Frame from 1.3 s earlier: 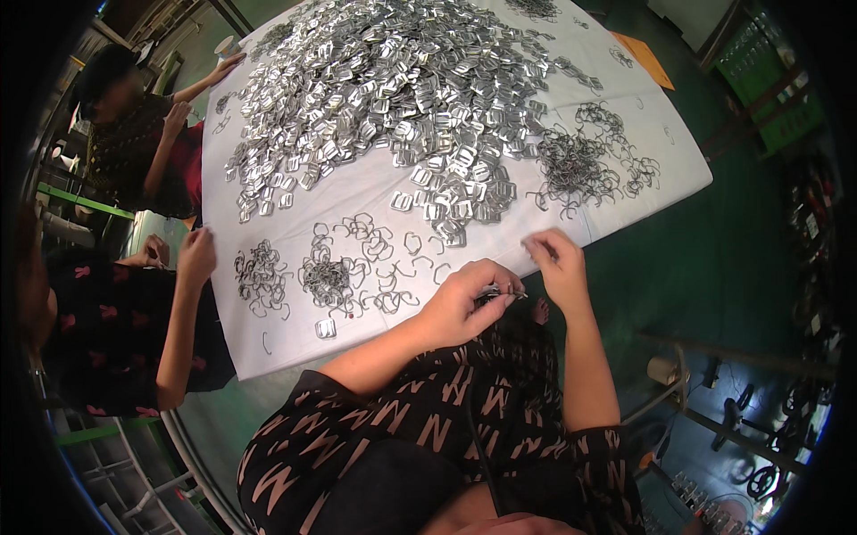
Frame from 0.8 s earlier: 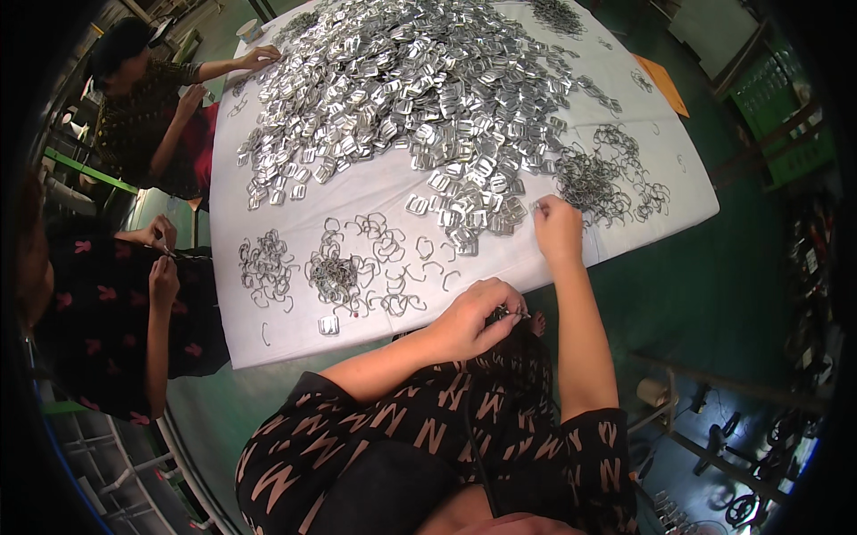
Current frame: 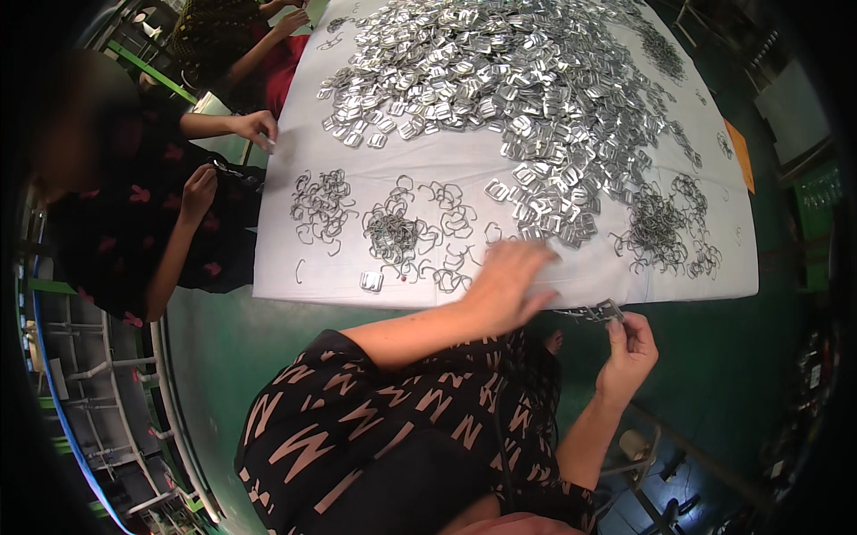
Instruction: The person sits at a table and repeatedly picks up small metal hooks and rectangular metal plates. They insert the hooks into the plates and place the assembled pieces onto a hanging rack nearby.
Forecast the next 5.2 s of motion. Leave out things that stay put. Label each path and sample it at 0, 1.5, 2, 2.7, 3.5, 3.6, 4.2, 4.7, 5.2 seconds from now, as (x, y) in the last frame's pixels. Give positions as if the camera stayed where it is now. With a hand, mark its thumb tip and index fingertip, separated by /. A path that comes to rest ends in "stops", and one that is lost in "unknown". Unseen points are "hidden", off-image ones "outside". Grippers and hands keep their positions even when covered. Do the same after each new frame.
long chain of metal plates and hooks: (595, 313) (605, 318) (595, 318) (596, 324) (606, 326) (613, 334) (678, 510) hidden hidden
clump of wire hooks: (392, 237) (470, 234) (478, 251) hidden hidden hidden hidden hidden hidden
left hand: (545, 290)/(545, 253) (450, 227)/(453, 213) (488, 233)/(484, 227) (542, 255)/(541, 251) (637, 365)/(639, 361) (642, 374)/(645, 369) (607, 305)/(611, 291) (592, 291)/(593, 281) (586, 293)/(589, 280)
right hand: (612, 322)/(618, 318) (628, 328)/(631, 327) (618, 330)/(623, 329) (624, 339)/(628, 337) (622, 357)/(636, 353) (628, 366)/(641, 362) unknown

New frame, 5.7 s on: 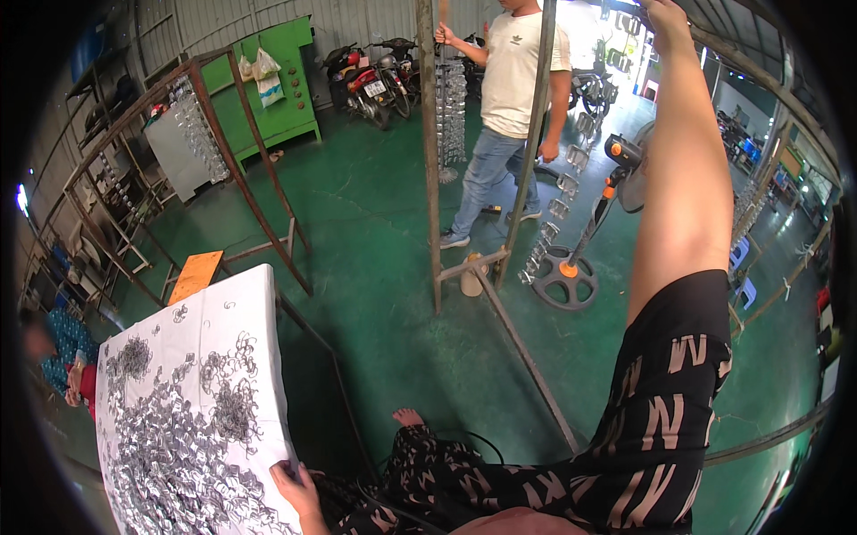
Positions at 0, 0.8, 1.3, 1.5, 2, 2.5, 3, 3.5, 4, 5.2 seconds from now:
long chain of metal plates and hooks: (577, 156) (587, 185) (580, 183) (582, 177) (592, 179) (591, 183) (587, 206) stops
short chain of metal plates and hooks: hidden hidden hidden hidden hidden hidden (547, 326) (453, 360) (334, 453) (280, 467)
left hand: (300, 468)/(289, 466) (299, 468)/(289, 466) (298, 468)/(290, 466) (298, 470)/(290, 467) (297, 470)/(290, 467) (298, 471)/(292, 468) (301, 470)/(295, 468) (328, 455)/(322, 453) (336, 467)/(325, 462) (313, 491)/(310, 488)
right hand: outside (652, 189)/(642, 193) (571, 272)/(550, 278) (560, 270)/(541, 277) (542, 302)/(546, 295) (550, 312)/(550, 305) (549, 315)/(552, 308) (450, 363)/(453, 343) (340, 466)/(321, 448) (281, 468)/(274, 462)

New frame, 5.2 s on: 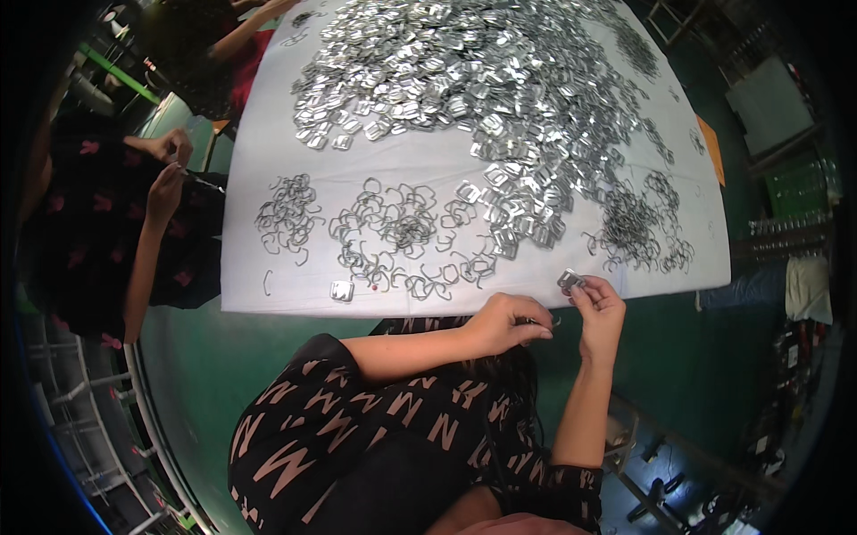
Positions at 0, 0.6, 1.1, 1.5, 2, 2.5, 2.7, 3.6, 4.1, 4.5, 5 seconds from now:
short chain of metal plates and hooks: (570, 282) (558, 311) (557, 322) (559, 327) (557, 325) (559, 326) (557, 329) (548, 337) (562, 321) (557, 328) (554, 333)
left hand: (544, 335)/(545, 328) (545, 334)/(546, 325) (402, 189)/(404, 188) (414, 186)/(416, 179) (540, 221)/(539, 212) (550, 314)/(549, 307) (548, 332)/(547, 324) (540, 336)/(542, 332) (543, 336)/(548, 328) (532, 329)/(535, 320) (436, 222)/(446, 212)
right hand: (571, 287)/(577, 276) (564, 319)/(567, 312) (568, 329)/(573, 326) (568, 334)/(571, 332) (566, 333)/(569, 331) (558, 335)/(564, 332) (555, 337)/(562, 333) (563, 264)/(567, 258) (570, 328)/(573, 326) (568, 338)/(571, 337) (570, 342)/(574, 342)

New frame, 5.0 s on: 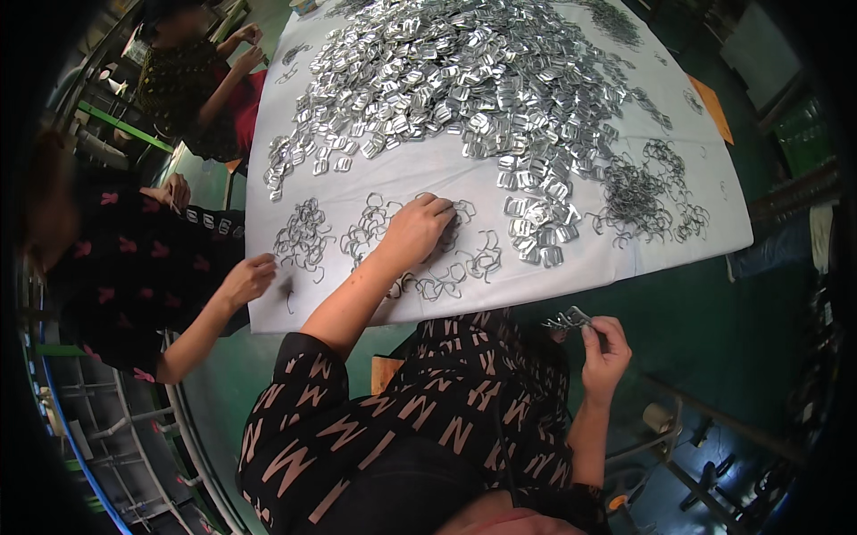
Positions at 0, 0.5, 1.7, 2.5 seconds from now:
short chain of metal plates and hooks: (569, 320) (569, 319) (549, 315) (564, 311)
rectangular metal plate: hidden hidden (552, 254) (567, 304)
left hand: (439, 227)/(448, 216) (469, 224)/(468, 223) (542, 318)/(543, 313) (550, 323)/(550, 313)
right hand: (586, 326)/(590, 325) (579, 328)/(583, 325) (545, 260)/(555, 254) (575, 311)/(577, 308)

